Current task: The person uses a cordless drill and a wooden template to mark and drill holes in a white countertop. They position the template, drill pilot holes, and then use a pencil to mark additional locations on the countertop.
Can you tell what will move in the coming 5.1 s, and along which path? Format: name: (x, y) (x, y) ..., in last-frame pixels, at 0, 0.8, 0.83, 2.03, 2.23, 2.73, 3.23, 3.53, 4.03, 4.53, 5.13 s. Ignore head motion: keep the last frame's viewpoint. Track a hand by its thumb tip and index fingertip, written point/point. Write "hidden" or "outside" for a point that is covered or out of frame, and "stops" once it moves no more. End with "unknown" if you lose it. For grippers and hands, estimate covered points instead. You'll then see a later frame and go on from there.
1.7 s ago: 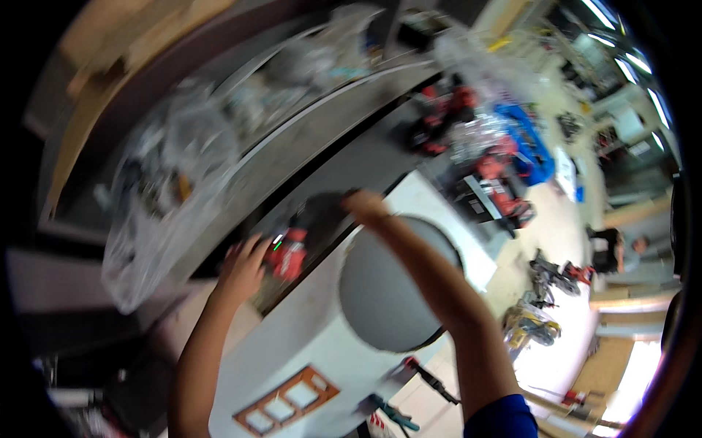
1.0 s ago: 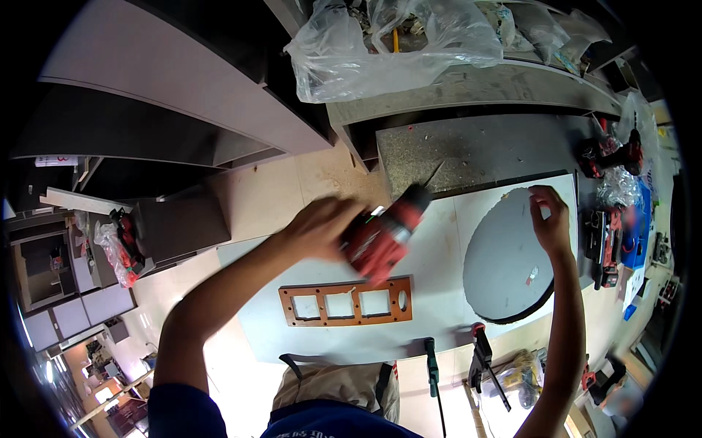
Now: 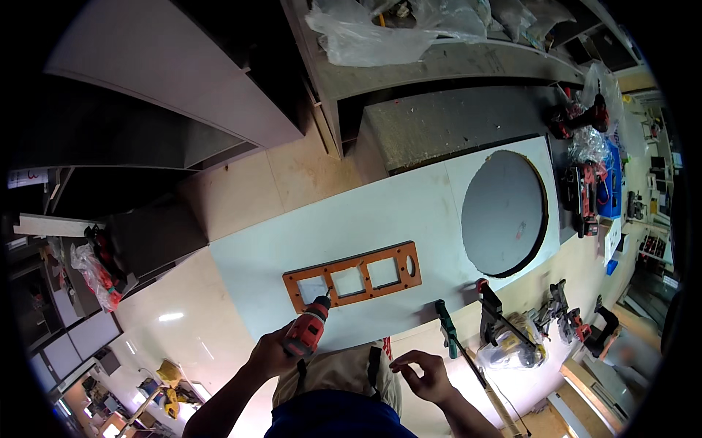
red cordless drill: (306, 330) (311, 325) (311, 325) (439, 131) (438, 122) (447, 122) stops
pencil: hidden hidden hidden (553, 148) (553, 148) (553, 148) (529, 159) (508, 168) (452, 193) (357, 276) (381, 284)
left hand: (307, 350)/(306, 322) (298, 340)/(289, 331) (298, 340)/(290, 331) (307, 331)/(310, 313) (299, 333)/(303, 317) (310, 324)/(318, 309) (270, 327)/(277, 322) (273, 353)/(281, 348) (295, 348)/(299, 343) (286, 330)/(287, 328) (295, 322)/(296, 319)
right hand: (403, 367)/(397, 364) (357, 326)/(358, 308) (358, 326)/(359, 308) (443, 139)/(436, 116) (441, 137)/(433, 109) (505, 128)/(506, 121) (542, 156)/(541, 158) (554, 151)/(556, 153) (461, 197)/(460, 193) (366, 273)/(363, 268) (383, 283)/(386, 283)

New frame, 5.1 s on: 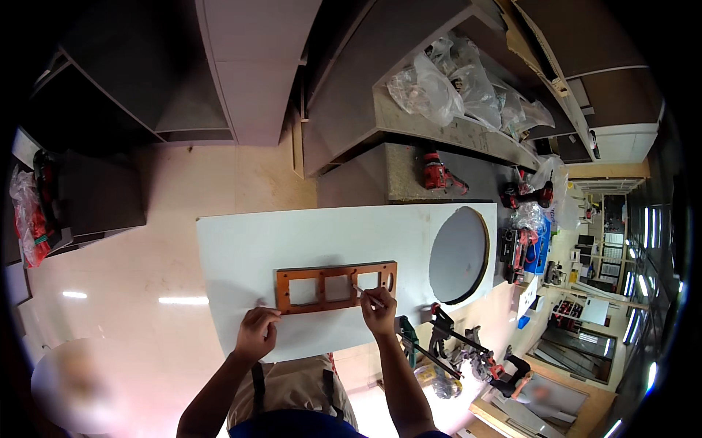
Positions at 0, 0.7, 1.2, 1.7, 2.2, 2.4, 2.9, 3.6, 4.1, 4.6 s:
orange wooden template with square cutouts: (337, 287) (337, 287) (337, 287) (326, 296) (308, 303) (297, 293) (324, 266) (329, 295) (311, 302) (308, 302)
pencil: (366, 293) (368, 297) (367, 298) (359, 314) (306, 322) (297, 299) (335, 258) (363, 315) (316, 325) (360, 288)
left hand: (272, 324)/(277, 321) (273, 316)/(279, 313) (269, 319)/(275, 315) (258, 324)/(264, 323) (217, 337)/(221, 336) (208, 340)/(210, 339) (212, 343)/(214, 341) (222, 337)/(225, 335) stops
right hand: (363, 295)/(365, 295) (363, 298)/(367, 297) (361, 298)/(365, 298) (352, 318)/(355, 318) (308, 321)/(310, 321) (296, 299)/(299, 299) (334, 260)/(336, 261) (356, 315)/(356, 316) (314, 323)/(316, 324) (357, 295)/(354, 286)

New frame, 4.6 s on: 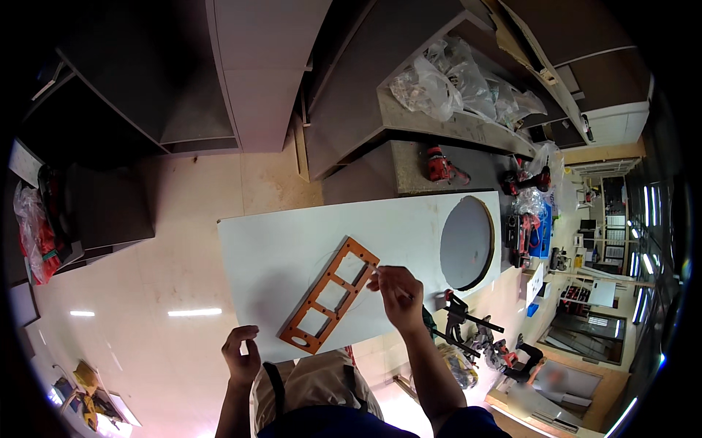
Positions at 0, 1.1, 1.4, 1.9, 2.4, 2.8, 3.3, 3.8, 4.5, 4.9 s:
pencil: (382, 274) (336, 350) (365, 341) (386, 368) (392, 362) (352, 356) (351, 355) (362, 353) (380, 340) (370, 351)
left hand: (246, 339)/(252, 335) (267, 353)/(270, 346) (302, 357)/(300, 345) (344, 354)/(344, 347) (323, 365)/(319, 363) (306, 363)/(306, 363) (262, 357)/(263, 354) (241, 345)/(231, 333) (253, 333)/(234, 323) (253, 333)/(235, 324)
right hand: (379, 282)/(375, 274) (336, 352)/(334, 348) (363, 343)/(361, 339) (384, 367)/(383, 366) (390, 362)/(388, 361) (352, 361)/(352, 354) (347, 357)/(345, 349) (359, 353)/(355, 344) (374, 337)/(374, 335) (365, 350)/(365, 345)

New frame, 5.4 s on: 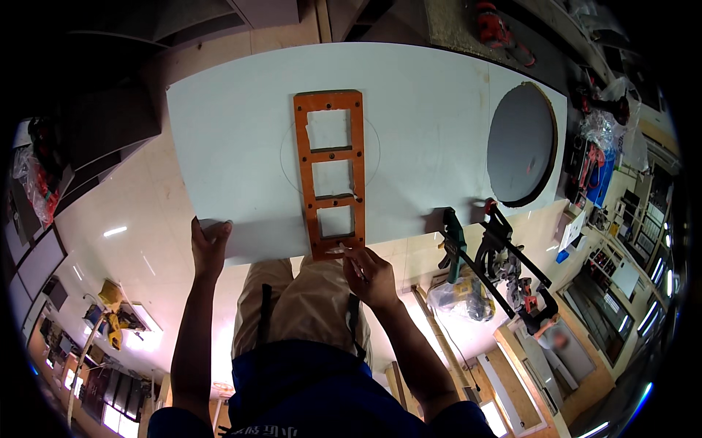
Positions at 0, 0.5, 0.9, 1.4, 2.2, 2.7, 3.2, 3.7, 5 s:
pencil: (352, 256) (354, 257) (353, 199) (375, 171) (376, 170) (376, 147) (376, 123) (381, 121) (377, 168)
right hand: (349, 260)/(350, 254) (350, 259)/(350, 253) (353, 207)/(353, 196) (372, 171)/(371, 160) (371, 168)/(368, 159) (372, 146)/(368, 135) (369, 122)/(368, 111) (376, 118)/(373, 109) (371, 168)/(369, 159)

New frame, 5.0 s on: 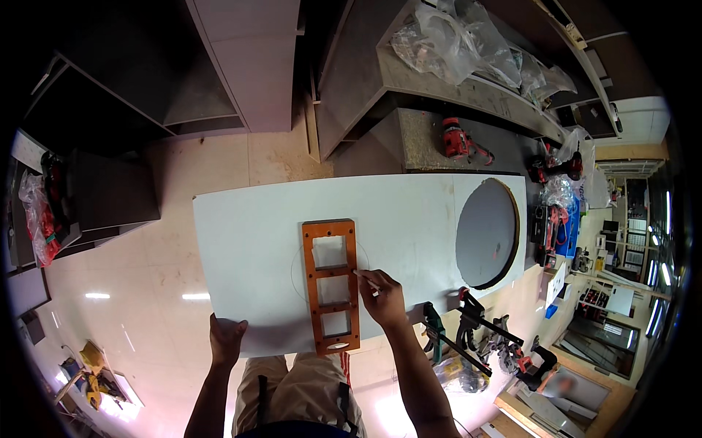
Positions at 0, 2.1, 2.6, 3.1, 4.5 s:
orange wooden template with square cutouts: (332, 288) (344, 266) (335, 288) (306, 272) (341, 258)
pencil: (366, 278) (343, 261) (368, 278) (347, 300) (336, 263)
left hand: (247, 323)/(225, 312) (210, 327)/(211, 315) (212, 327)/(212, 316) (215, 329)/(215, 317) (213, 336)/(211, 324)
right hand: (362, 279)/(360, 272) (336, 255)/(337, 255) (363, 272)/(361, 271) (341, 296)/(340, 293) (329, 258)/(331, 260)

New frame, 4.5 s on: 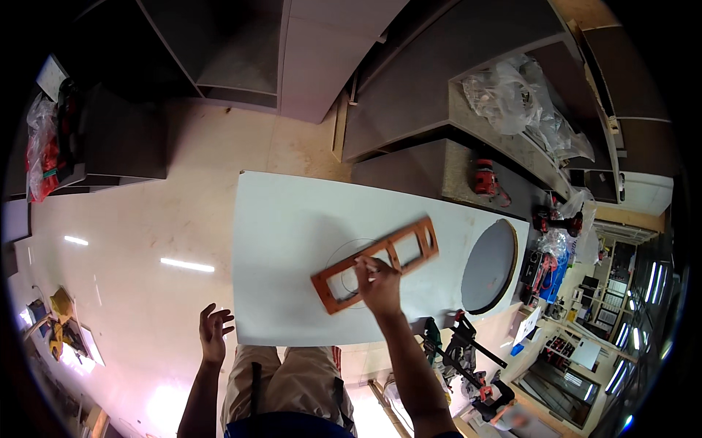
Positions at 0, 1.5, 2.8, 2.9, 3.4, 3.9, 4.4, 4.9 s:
orange wooden template with square cutouts: (375, 264) (345, 244) (362, 280) (362, 286) (356, 290) stops
pencil: (366, 267) (358, 296) (386, 266) (391, 271) (398, 305) (399, 309) (364, 353) (349, 359)
left hand: (218, 316)/(215, 303) (217, 318)/(215, 306) (221, 322)/(218, 309) (222, 322)/(218, 309) (219, 319)/(215, 305) (230, 312)/(224, 298) (238, 301)/(227, 283) (241, 301)/(229, 284)
right hand: (362, 261)/(362, 264) (351, 292)/(350, 288) (381, 260)/(380, 263) (385, 267)/(383, 270) (399, 301)/(387, 301) (404, 304)/(396, 307) (358, 350)/(362, 347) (344, 355)/(347, 351)

